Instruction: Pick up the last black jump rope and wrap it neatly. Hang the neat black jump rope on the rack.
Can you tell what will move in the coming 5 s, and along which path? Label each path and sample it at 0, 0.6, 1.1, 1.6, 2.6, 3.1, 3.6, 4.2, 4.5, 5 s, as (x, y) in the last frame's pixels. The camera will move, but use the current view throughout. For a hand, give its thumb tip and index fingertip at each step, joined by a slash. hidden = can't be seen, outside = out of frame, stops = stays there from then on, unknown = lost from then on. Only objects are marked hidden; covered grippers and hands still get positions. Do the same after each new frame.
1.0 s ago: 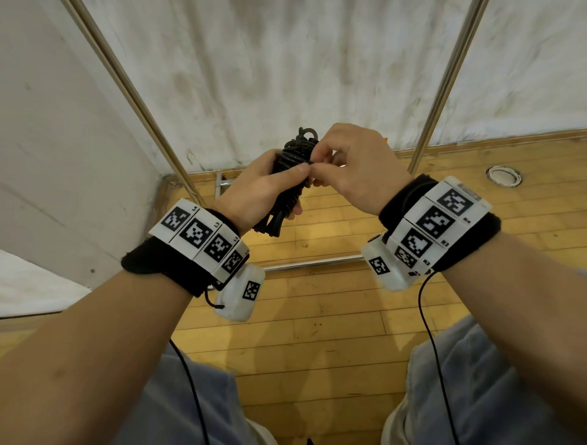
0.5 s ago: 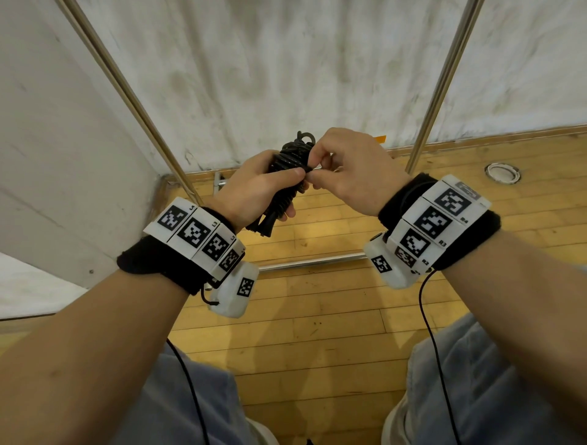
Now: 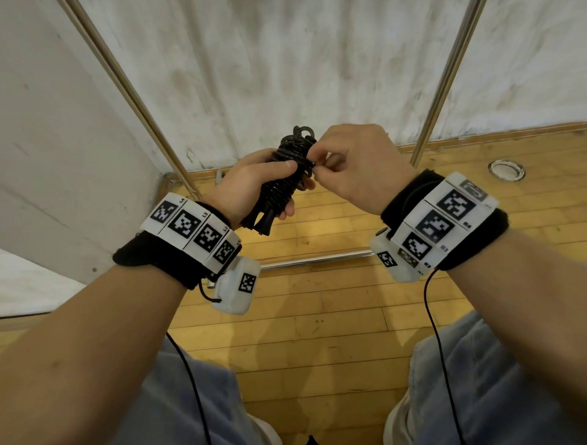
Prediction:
coiled black jump rope: (283, 179) (287, 175) (286, 176) (287, 180) (302, 166) (296, 139) (322, 144) (321, 38) (300, 3) (400, 36)
left hand: (297, 166)/(307, 170) (300, 159)/(301, 159) (298, 163)/(307, 165) (296, 167)/(302, 167) (302, 141)/(301, 147) (301, 147)/(284, 118) (327, 146)/(320, 126) outside unknown
right hand: (314, 165)/(305, 163) (305, 167)/(311, 169) (314, 160)/(308, 158) (311, 170)/(313, 169) (315, 161)/(322, 167) (313, 150)/(310, 151) (357, 120)/(354, 127) outside outside outside

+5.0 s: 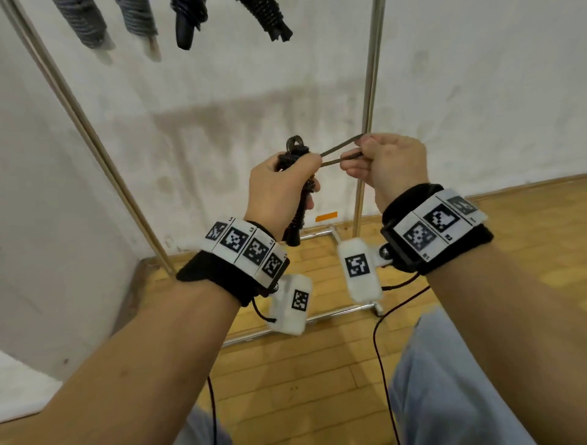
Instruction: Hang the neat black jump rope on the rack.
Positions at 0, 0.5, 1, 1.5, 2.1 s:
coiled black jump rope: (297, 187) (360, 118) outside outside outside
left hand: (319, 156)/(315, 165) (355, 99)/(364, 96) outside outside outside
right hand: (364, 138)/(356, 141) (363, 79)/(355, 68) outside outside outside

